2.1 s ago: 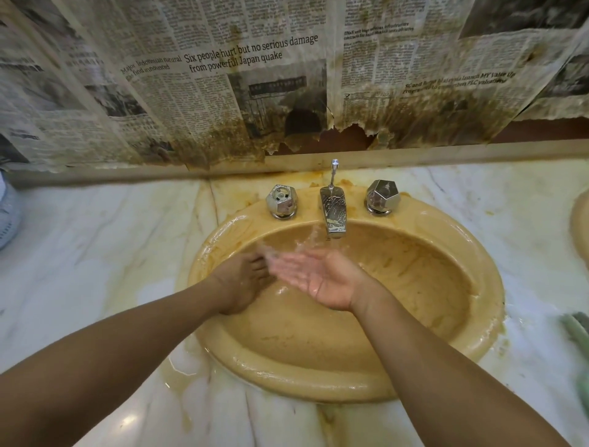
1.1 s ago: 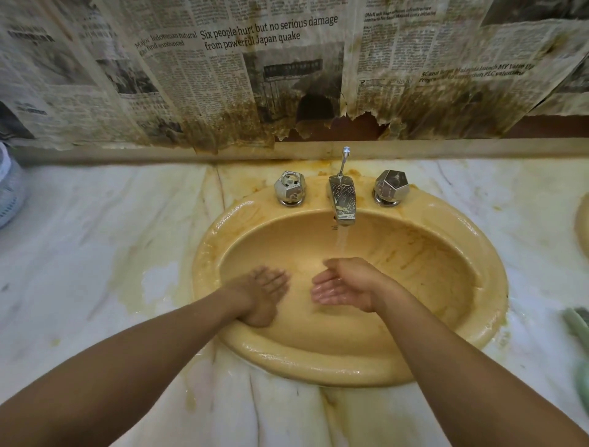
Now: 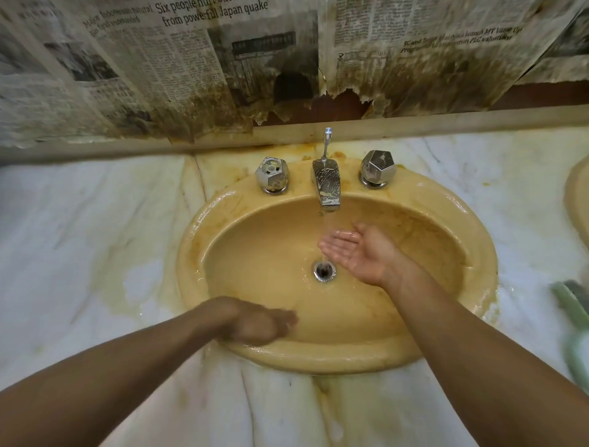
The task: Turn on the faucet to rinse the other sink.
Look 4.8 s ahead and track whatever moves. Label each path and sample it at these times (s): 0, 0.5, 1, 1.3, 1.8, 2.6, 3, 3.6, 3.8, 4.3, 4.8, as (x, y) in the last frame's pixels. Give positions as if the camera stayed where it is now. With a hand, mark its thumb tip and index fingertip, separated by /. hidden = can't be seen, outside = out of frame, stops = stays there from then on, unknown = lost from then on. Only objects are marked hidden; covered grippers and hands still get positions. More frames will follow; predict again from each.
left hand: (289, 328)/(293, 316) (329, 332)/(327, 325) (244, 302)/(253, 284) (323, 327)/(323, 308) (296, 327)/(297, 320) (301, 322)/(294, 331) (398, 317)/(386, 301) (302, 261)/(308, 270) (321, 234)/(336, 237) (330, 210)/(356, 235) (403, 222)/(423, 246)
right hand: (349, 226)/(327, 237) (325, 271)/(322, 292) (302, 243)/(285, 263) (346, 243)/(333, 261) (338, 276)/(337, 305) (338, 217)/(318, 225) (426, 243)/(432, 265) (433, 241)/(416, 251) (426, 287)/(419, 294) (417, 302)/(406, 288) (412, 283)/(406, 249)

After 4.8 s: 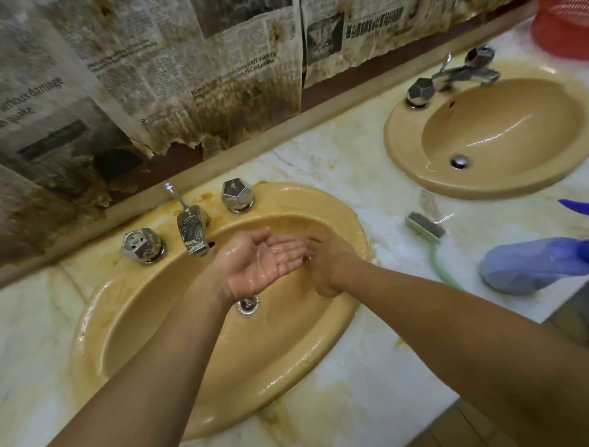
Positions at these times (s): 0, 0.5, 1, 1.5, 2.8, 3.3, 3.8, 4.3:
left hand: (271, 232)/(299, 243) (219, 250)/(249, 255) (257, 228)/(282, 231) (209, 265)/(236, 266) (197, 262)/(228, 258) (197, 283)/(225, 277) (195, 254)/(235, 246) (187, 257)/(226, 249)
right hand: (313, 274)/(298, 248) (325, 274)/(309, 253) (314, 264)/(292, 244) (317, 270)/(298, 251) (302, 270)/(278, 241) (274, 244)/(245, 233) (313, 337)/(312, 315) (305, 267)/(284, 250)

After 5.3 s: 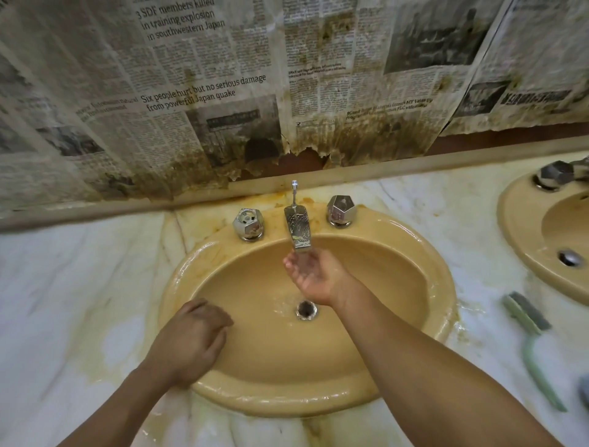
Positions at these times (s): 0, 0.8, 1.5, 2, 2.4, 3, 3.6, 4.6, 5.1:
left hand: (225, 327)/(232, 326) (349, 223)/(350, 205) (301, 207)/(319, 197) (328, 229)/(332, 201) (319, 223)/(339, 199) (308, 216)/(319, 202) (313, 218)/(326, 205) (302, 216)/(303, 210) (311, 230)/(286, 205)
right hand: (302, 249)/(290, 252) (374, 180)/(356, 187) (318, 259)/(304, 266) (365, 210)/(344, 216) (380, 177)/(361, 192) (313, 254)/(306, 261) (375, 176)/(355, 190) (324, 198)/(305, 211) (338, 250)/(319, 260)

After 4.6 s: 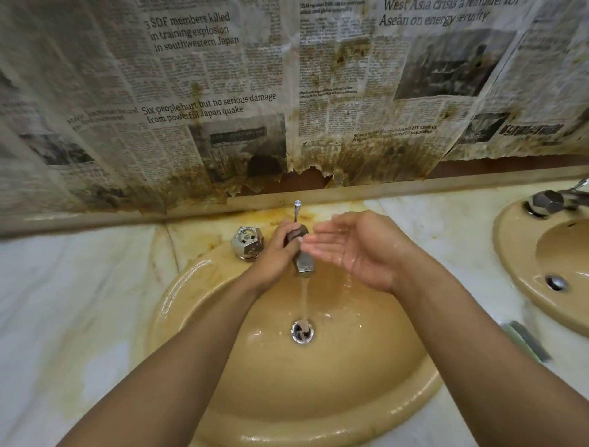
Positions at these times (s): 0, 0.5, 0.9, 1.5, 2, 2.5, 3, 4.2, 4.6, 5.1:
left hand: (305, 238)/(305, 230) (315, 253)/(287, 224) (318, 253)/(286, 222) (288, 271)/(278, 228) (257, 269)/(294, 232) (270, 268)/(301, 225) (278, 275)/(275, 228) (243, 217)/(265, 230) (264, 216)/(281, 234) (244, 219)/(263, 234)
right hand: (332, 223)/(312, 236) (341, 274)/(322, 285) (320, 277)/(303, 281) (333, 223)/(320, 227) (320, 274)/(296, 286) (323, 280)/(303, 287) (326, 214)/(313, 221) (346, 245)/(327, 253) (338, 240)/(326, 245) (330, 281)/(312, 284)

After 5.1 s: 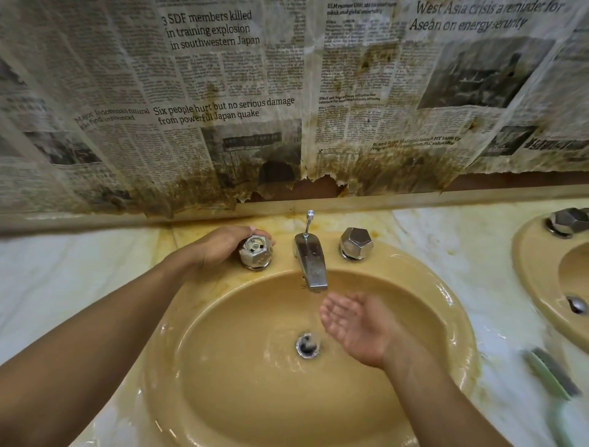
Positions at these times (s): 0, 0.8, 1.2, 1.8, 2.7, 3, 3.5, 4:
left hand: (253, 227)/(272, 243) (242, 230)/(259, 237) (228, 280)/(231, 249) (258, 236)/(262, 240) (269, 260)/(260, 234) (276, 261)/(260, 234) (261, 282)/(241, 240) (227, 299)/(229, 258)
right hand: (342, 296)/(323, 299) (328, 290)/(311, 296) (337, 300)/(314, 302) (280, 219)/(265, 227) (341, 286)/(318, 291) (273, 211)/(258, 226) (355, 283)/(336, 286) (275, 289)/(255, 292)

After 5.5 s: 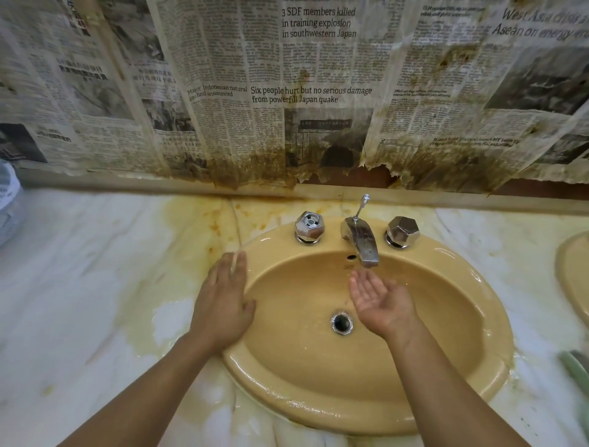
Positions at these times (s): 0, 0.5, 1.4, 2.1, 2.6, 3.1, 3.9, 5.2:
left hand: (253, 296)/(237, 251) (263, 289)/(252, 232) (256, 289)/(246, 249) (259, 291)/(249, 243) (271, 398)/(268, 364) (264, 409)/(255, 352) (342, 441)/(308, 386) (281, 420)/(271, 358)
right hand: (380, 278)/(359, 272) (293, 248)/(274, 252) (285, 258)/(266, 269) (324, 269)/(305, 269) (330, 328)/(313, 343) (386, 285)/(360, 282) (342, 345)/(328, 372) (373, 303)/(351, 311)

